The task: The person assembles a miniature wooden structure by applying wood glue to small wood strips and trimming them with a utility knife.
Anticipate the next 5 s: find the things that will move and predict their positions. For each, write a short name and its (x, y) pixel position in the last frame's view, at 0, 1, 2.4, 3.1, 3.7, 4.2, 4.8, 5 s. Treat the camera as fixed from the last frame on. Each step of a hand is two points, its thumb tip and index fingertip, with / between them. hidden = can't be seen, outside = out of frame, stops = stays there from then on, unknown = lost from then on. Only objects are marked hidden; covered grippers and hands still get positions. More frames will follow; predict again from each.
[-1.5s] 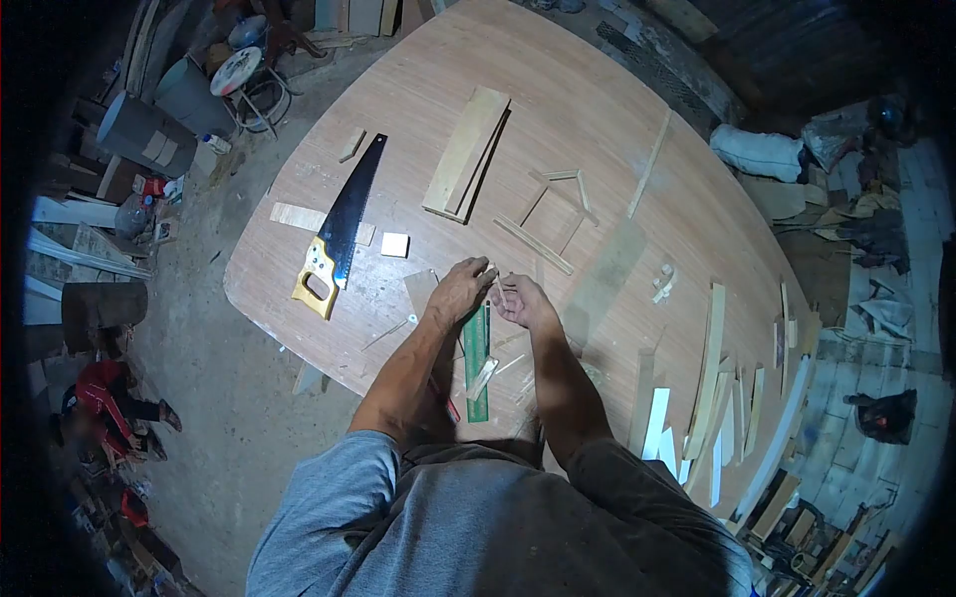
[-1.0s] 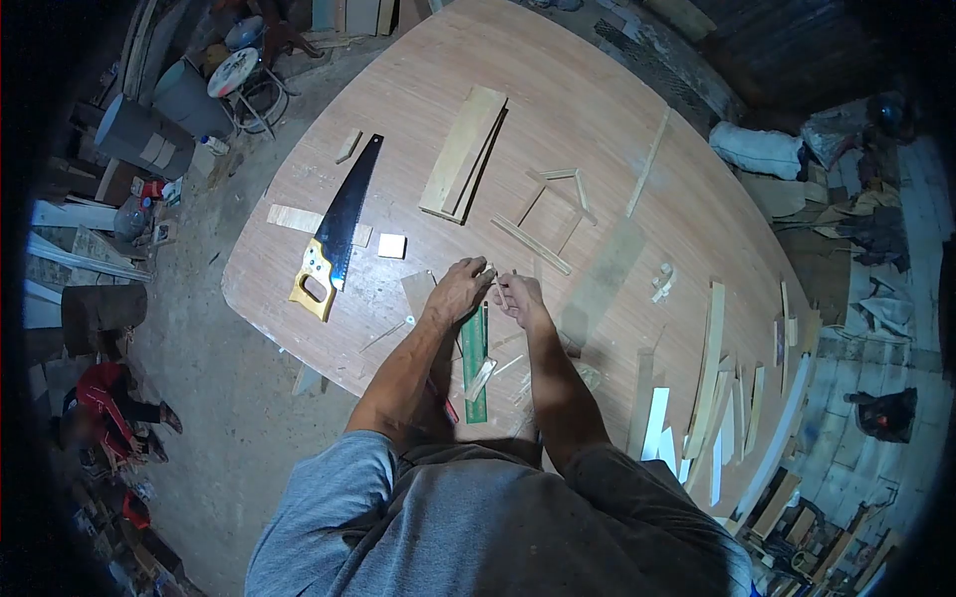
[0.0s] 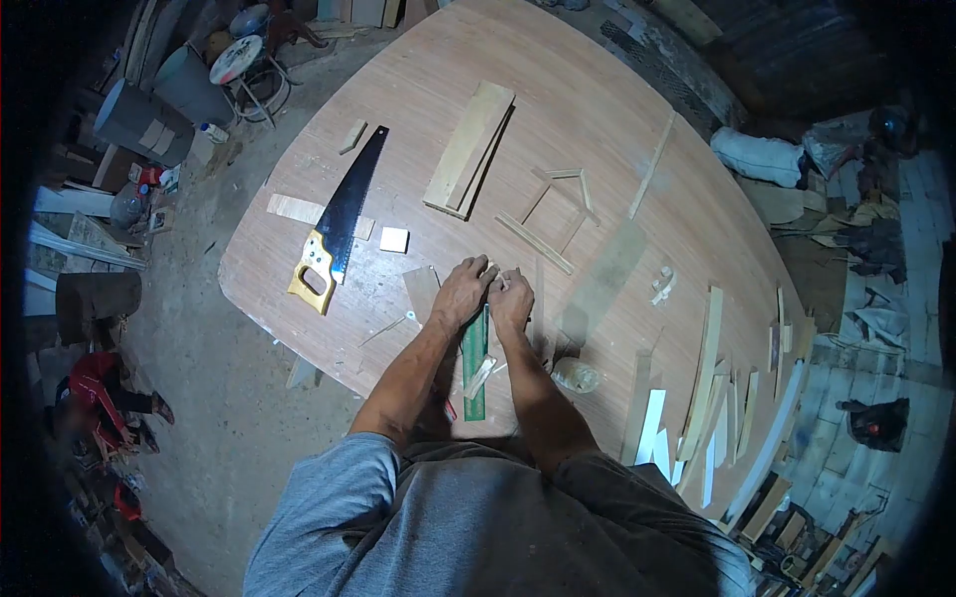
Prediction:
dark pencil: (505, 279) (504, 279) (524, 291) stops
thin wood strip: (490, 267) (486, 280) (588, 401) (571, 412) (487, 420) (392, 426) (388, 398) (373, 385)
left hand: (487, 285)/(493, 268) (484, 290)/(482, 258) (561, 341)/(563, 341) (569, 420)/(570, 407) (476, 421)/(478, 410) (389, 430)/(393, 424) (374, 402)/(370, 403) (358, 388)/(359, 391)
right hand: (500, 279)/(504, 275) (501, 279)/(502, 278) (584, 410)/(584, 408) (577, 417)/(577, 413) (490, 427)/(494, 421) (403, 434)/(406, 431) (381, 404)/(385, 391) (393, 394)/(400, 381)

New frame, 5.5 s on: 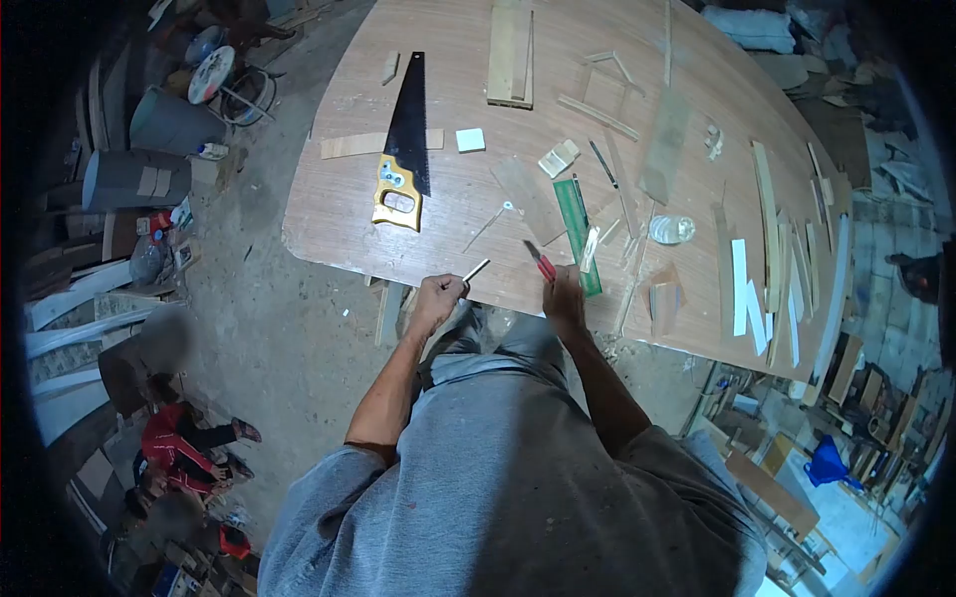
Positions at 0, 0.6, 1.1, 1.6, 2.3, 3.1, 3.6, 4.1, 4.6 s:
red utility knife: (542, 263) (487, 308) (488, 304) (486, 305) (480, 302) stops
left hand: (462, 283)/(465, 292) (465, 303)/(467, 312) (469, 300)/(466, 303) (464, 291)/(445, 291) (463, 301)/(461, 298) (454, 303)/(457, 295) (456, 308)/(454, 301) stops
right hand: (546, 279)/(554, 267) (493, 329)/(502, 321) (499, 328)/(505, 318) (493, 330)/(500, 320) (489, 328)/(496, 318) (489, 322)/(491, 313) (487, 327)/(491, 317) stops

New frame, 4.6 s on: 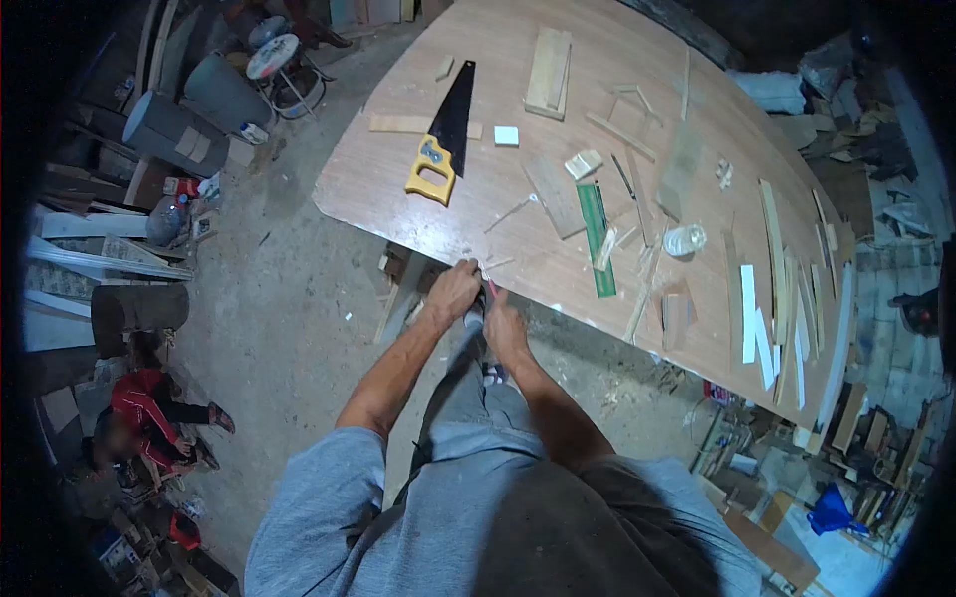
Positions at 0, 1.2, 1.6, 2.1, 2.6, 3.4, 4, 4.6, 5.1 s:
red utility knife: (491, 288) (492, 285) (490, 281) (493, 280) (494, 287) (491, 284) (545, 262) (592, 262) (592, 262)
thin wood strip: (494, 266) (494, 264) (491, 261) (493, 260) (493, 260) (492, 260) (481, 250) (564, 257) (575, 218)
left hand: (474, 284)/(470, 282) (469, 285)/(467, 278) (470, 286)/(467, 281) (468, 282)/(467, 276) (472, 284)/(471, 274) (469, 286)/(468, 279) (482, 255)/(483, 253) (568, 264)/(578, 255) (578, 223)/(581, 215)
right hand: (495, 311)/(503, 298) (490, 305)/(503, 296) (490, 303)/(502, 293) (497, 300)/(503, 290) (494, 305)/(504, 298) (494, 305)/(501, 296) (546, 283)/(559, 278) (573, 253)/(571, 250) (616, 245)/(630, 246)

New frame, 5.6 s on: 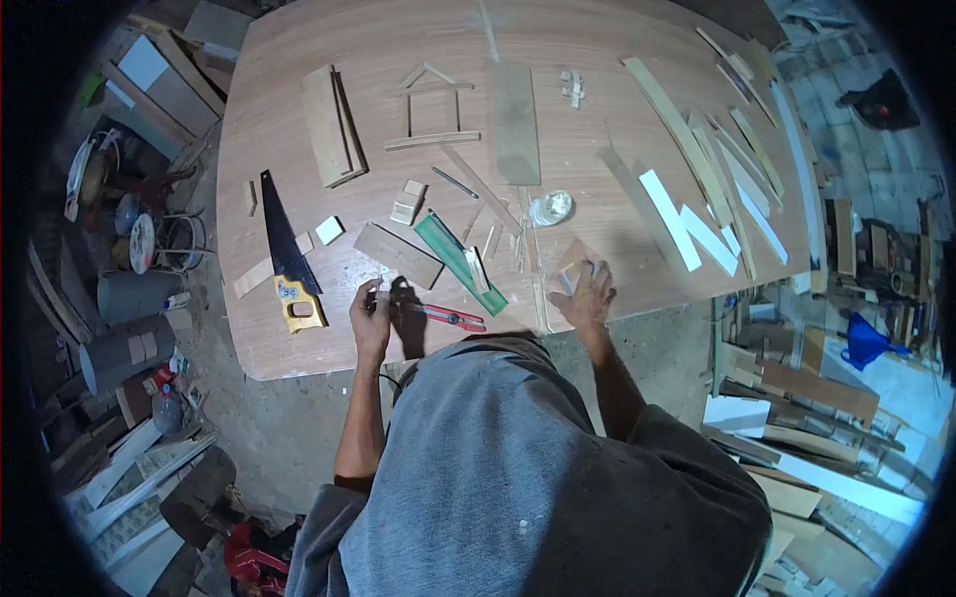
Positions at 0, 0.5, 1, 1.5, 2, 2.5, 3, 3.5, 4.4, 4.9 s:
sanding block: (580, 276) (585, 277) (508, 225) (500, 237) (509, 230) (508, 231) (566, 279) (588, 280) stops
thin wood strip: (381, 291) (479, 255) (477, 254) (471, 250) (467, 252) (468, 263) (462, 259) (466, 252) stops
left hand: (386, 293)/(382, 280) (480, 256)/(480, 251) (477, 262)/(478, 254) (468, 261)/(476, 254) (464, 264)/(471, 248) (466, 272)/(476, 262) (460, 269)/(460, 260) (464, 261)/(462, 252) (456, 252)/(456, 243) (461, 250)/(459, 244)
right hand: (557, 294)/(586, 262) (575, 295)/(593, 269) (507, 247)/(512, 220) (500, 263)/(498, 230) (508, 272)/(507, 224) (510, 275)/(500, 239) (560, 303)/(575, 266) (536, 275)/(542, 256) (474, 259)/(473, 252) (472, 261)/(472, 254)

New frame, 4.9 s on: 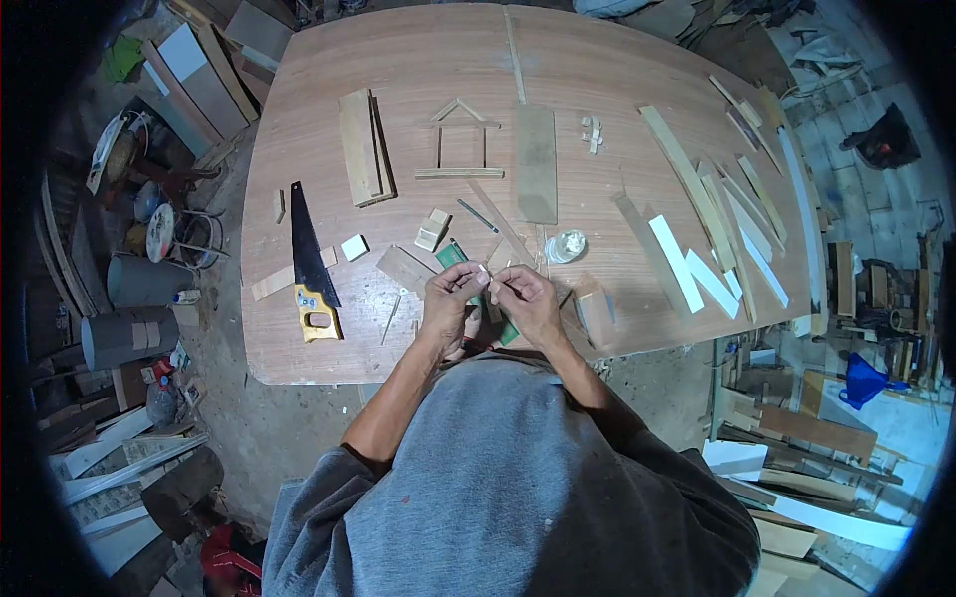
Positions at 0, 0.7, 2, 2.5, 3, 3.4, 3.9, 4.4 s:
thin wood strip: (487, 273) (491, 274) hidden hidden hidden hidden (414, 338) (418, 314)
short wood strip offcut: hidden hidden (419, 335) (419, 335) (417, 324) (440, 316) (408, 316) (442, 310)
left hand: (486, 275)/(483, 269) (490, 281)/(487, 269) (389, 358)/(387, 356) (408, 353)/(408, 356) (394, 357)/(400, 345) (427, 341)/(431, 334) (404, 327)/(409, 328) (426, 317)/(431, 315)
right hand: (493, 287)/(493, 281) (497, 291)/(497, 281) (526, 323)/(523, 319) (438, 345)/(430, 328) (417, 343)/(410, 336) (444, 341)/(440, 342) (487, 337)/(489, 325) (437, 326)/(437, 317)

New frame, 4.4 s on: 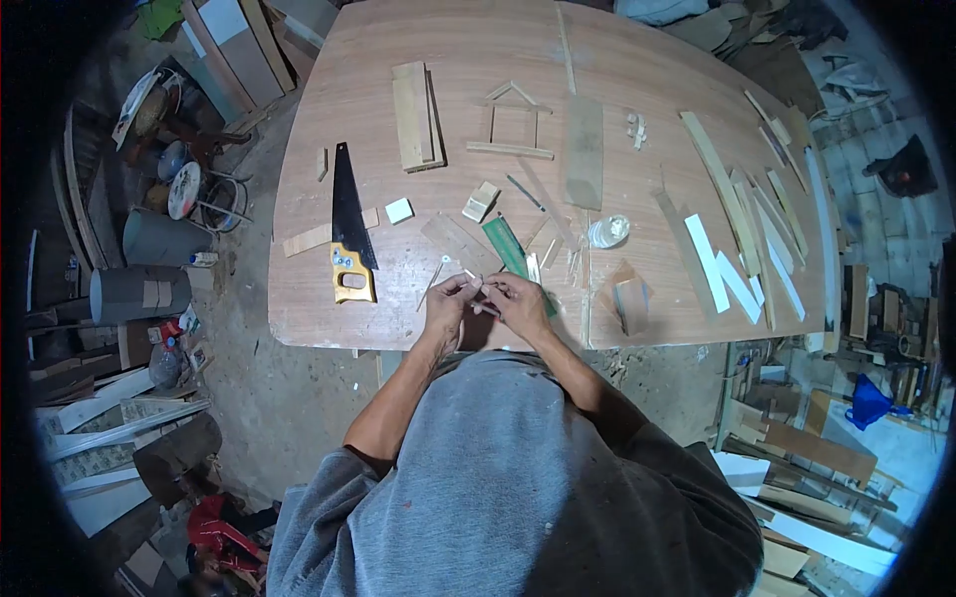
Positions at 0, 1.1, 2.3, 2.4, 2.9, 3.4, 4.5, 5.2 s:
thin wood strip: (469, 276) (521, 269) (541, 259) (542, 257) (543, 254) (538, 253) stops
short wood strip offcut: (482, 282) (531, 267) (537, 266) (538, 263) (543, 259) (538, 256) (537, 271) (532, 263)
left hand: (478, 279)/(482, 279) (520, 266)/(518, 253) (543, 264)/(541, 252) (542, 262)/(540, 250) (543, 258)/(540, 248) (538, 257)/(535, 247) (528, 256)/(526, 242) (528, 259)/(525, 249)
right hand: (486, 291)/(485, 283) (543, 273)/(542, 266) (549, 272)/(546, 263) (549, 269)/(548, 260) (556, 267)/(557, 254) (553, 266)/(549, 253) (555, 267)/(545, 266) (544, 267)/(542, 265)

